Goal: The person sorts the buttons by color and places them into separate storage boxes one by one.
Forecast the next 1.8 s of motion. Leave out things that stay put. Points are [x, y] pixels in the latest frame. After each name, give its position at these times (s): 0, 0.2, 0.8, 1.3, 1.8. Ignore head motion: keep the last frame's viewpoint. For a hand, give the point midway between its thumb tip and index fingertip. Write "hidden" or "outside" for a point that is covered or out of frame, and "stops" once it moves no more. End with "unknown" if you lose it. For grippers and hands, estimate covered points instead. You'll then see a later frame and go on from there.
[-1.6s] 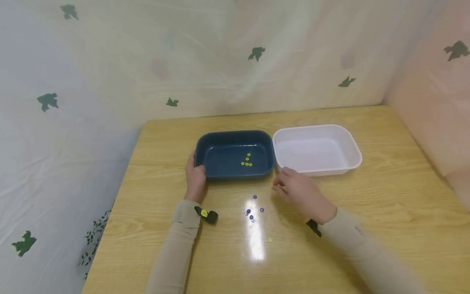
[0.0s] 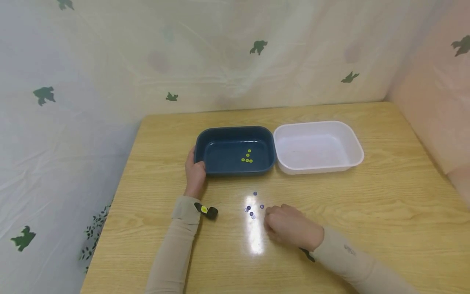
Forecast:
right hand: [271, 230] [270, 228] [272, 225] [273, 217] [269, 186]

